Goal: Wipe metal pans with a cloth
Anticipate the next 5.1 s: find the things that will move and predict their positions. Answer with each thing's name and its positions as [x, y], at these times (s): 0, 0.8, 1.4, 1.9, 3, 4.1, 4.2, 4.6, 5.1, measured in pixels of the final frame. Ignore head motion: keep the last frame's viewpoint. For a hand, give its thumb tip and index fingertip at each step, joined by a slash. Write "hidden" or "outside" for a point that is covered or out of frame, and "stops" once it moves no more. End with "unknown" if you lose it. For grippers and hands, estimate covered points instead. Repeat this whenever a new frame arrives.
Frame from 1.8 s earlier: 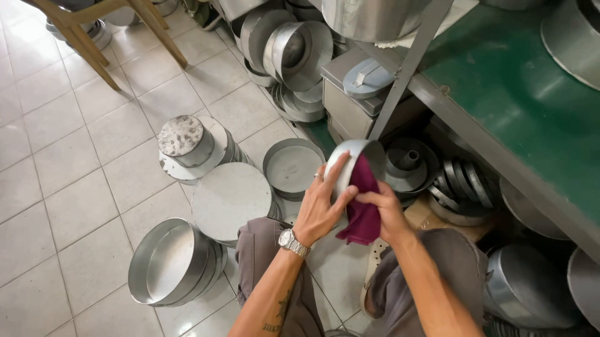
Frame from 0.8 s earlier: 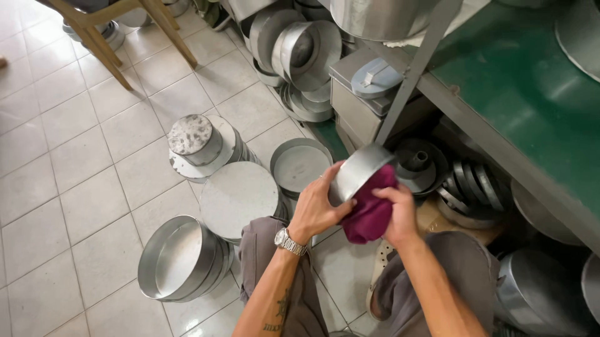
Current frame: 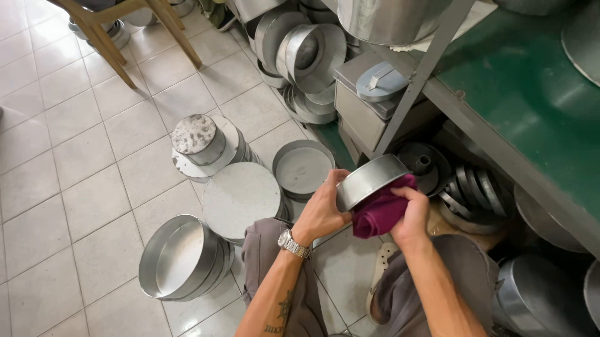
magenta cloth: [381, 209] [381, 206] [366, 210] [367, 208] [364, 211] [366, 218] [365, 212] [364, 212] [376, 206]
left hand: [356, 214]/[352, 175] [346, 209]/[346, 173] [345, 206]/[349, 166] [335, 207]/[344, 167] [343, 207]/[347, 168] [356, 206]/[353, 165] [348, 208]/[351, 171] [353, 208]/[352, 169] [353, 211]/[354, 173]
right hand: [386, 189]/[396, 179] [388, 189]/[397, 180] [367, 199]/[373, 188] [381, 190]/[387, 181] [358, 200]/[358, 187] [356, 206]/[356, 196] [363, 196]/[368, 183] [362, 195]/[369, 183] [387, 184]/[393, 178]

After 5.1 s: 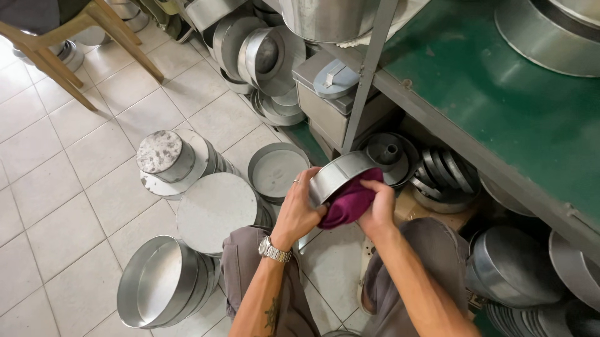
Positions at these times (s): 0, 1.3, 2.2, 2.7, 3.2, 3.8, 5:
round silver metal cake pan: [345, 183] [344, 176] [341, 191] [316, 183] [330, 196] [314, 186] [301, 175]
magenta cloth: [350, 201] [342, 215] [341, 198] [315, 218] [360, 178] [321, 220] [335, 202]
left hand: [325, 209]/[322, 172] [326, 204]/[316, 162] [309, 173]/[304, 156] [302, 183]/[289, 155] [309, 175]/[298, 159] [300, 176]/[282, 156] [278, 173]/[257, 154]
right hand: [356, 178]/[362, 172] [324, 208]/[320, 192] [314, 218]/[291, 206] [326, 224]/[313, 233] [366, 174]/[365, 159] [315, 227]/[297, 224] [342, 225]/[313, 216]

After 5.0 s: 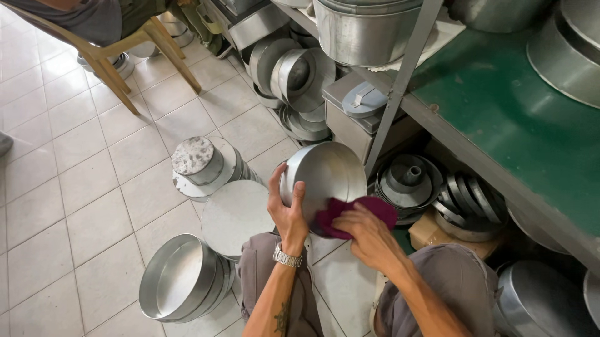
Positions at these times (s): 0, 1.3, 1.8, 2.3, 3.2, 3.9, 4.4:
round silver metal cake pan: [324, 185] [365, 196] [362, 191] [356, 194] [338, 191] [352, 221] [339, 203]
magenta cloth: [354, 215] [370, 216] [356, 221] [367, 212] [335, 236] [375, 189] [354, 184]
left hand: [303, 181]/[285, 162] [349, 224]/[342, 187] [339, 219]/[336, 180] [335, 213]/[332, 180] [327, 192]/[315, 166] [346, 210]/[332, 226] [325, 193]/[323, 208]
right hand: [360, 239]/[332, 227] [374, 203]/[379, 189] [351, 216]/[352, 201] [381, 196]/[384, 186] [336, 244]/[323, 241] [379, 190]/[378, 187] [371, 201]/[353, 180]

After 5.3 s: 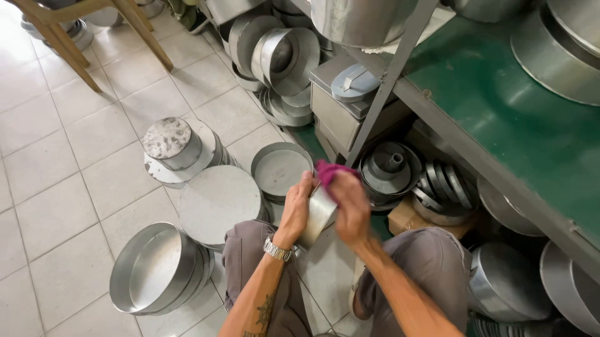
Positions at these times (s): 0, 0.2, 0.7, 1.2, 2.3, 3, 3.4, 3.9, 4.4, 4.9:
round silver metal cake pan: [319, 211] [310, 223] [320, 210] [332, 197] [341, 196] [322, 219] [334, 210] [345, 194] [332, 205] [343, 196]
magenta cloth: [331, 175] [328, 186] [336, 179] [359, 184] [355, 204] [340, 174] [349, 185] [367, 181] [346, 167] [361, 172]
left hand: [306, 175]/[320, 198] [299, 166]/[315, 194] [316, 194]/[326, 191] [313, 193]/[323, 188] [315, 193]/[320, 196] [308, 180]/[317, 182] [334, 186]/[332, 204] [316, 185]/[322, 195] [327, 183]/[331, 202] [324, 187]/[329, 197]
right hand: [343, 196]/[323, 182] [330, 216]/[306, 209] [341, 201]/[324, 185] [362, 188]/[358, 171] [373, 176]/[362, 176] [327, 202]/[309, 179] [353, 207]/[338, 179] [380, 179]/[384, 164] [349, 194]/[335, 170] [372, 177]/[374, 159]

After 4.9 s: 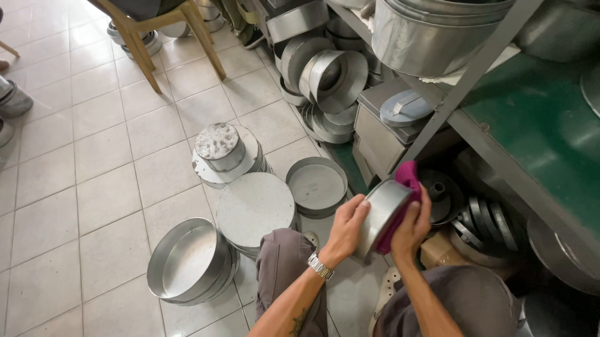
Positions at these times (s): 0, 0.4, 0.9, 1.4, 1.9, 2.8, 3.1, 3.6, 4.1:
round silver metal cake pan: [382, 218] [373, 229] [362, 206] [350, 235] [402, 220] [365, 230] [381, 206] [385, 208] [378, 205]
magenta cloth: [403, 197] [390, 177] [386, 217] [354, 204] [381, 198] [439, 261] [412, 239] [368, 250] [365, 249]
left hand: [364, 206]/[368, 217] [364, 206]/[371, 217] [348, 200]/[361, 199] [347, 205]/[352, 190] [385, 221]/[385, 244] [327, 177]/[323, 198] [345, 186]/[348, 173] [373, 199]/[366, 174] [368, 195]/[357, 176]
right hand: [415, 202]/[418, 185] [398, 209]/[382, 188] [386, 217]/[395, 195] [355, 230]/[352, 206] [426, 199]/[414, 200] [426, 227]/[405, 211] [405, 208]/[406, 211] [359, 245]/[346, 226] [359, 243]/[352, 217]

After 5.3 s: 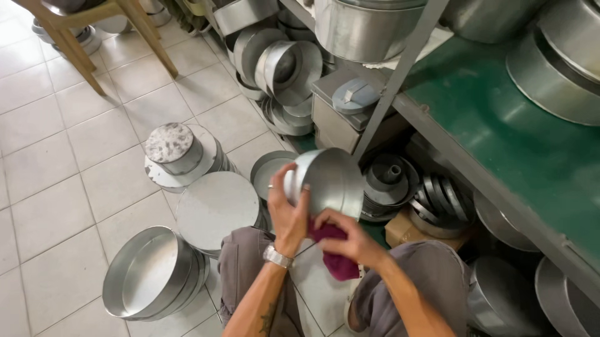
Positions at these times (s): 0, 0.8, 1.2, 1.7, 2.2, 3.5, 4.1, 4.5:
round silver metal cake pan: [325, 187] [451, 260] outside outside outside outside outside outside
magenta cloth: [336, 251] outside outside outside outside outside outside [589, 146]
left hand: [308, 188]/[297, 165] [398, 270]/[408, 205] outside outside outside outside outside [557, 128]/[561, 102]
right hand: [320, 246]/[314, 229] [502, 329]/[491, 266] outside outside outside outside outside [591, 139]/[581, 75]

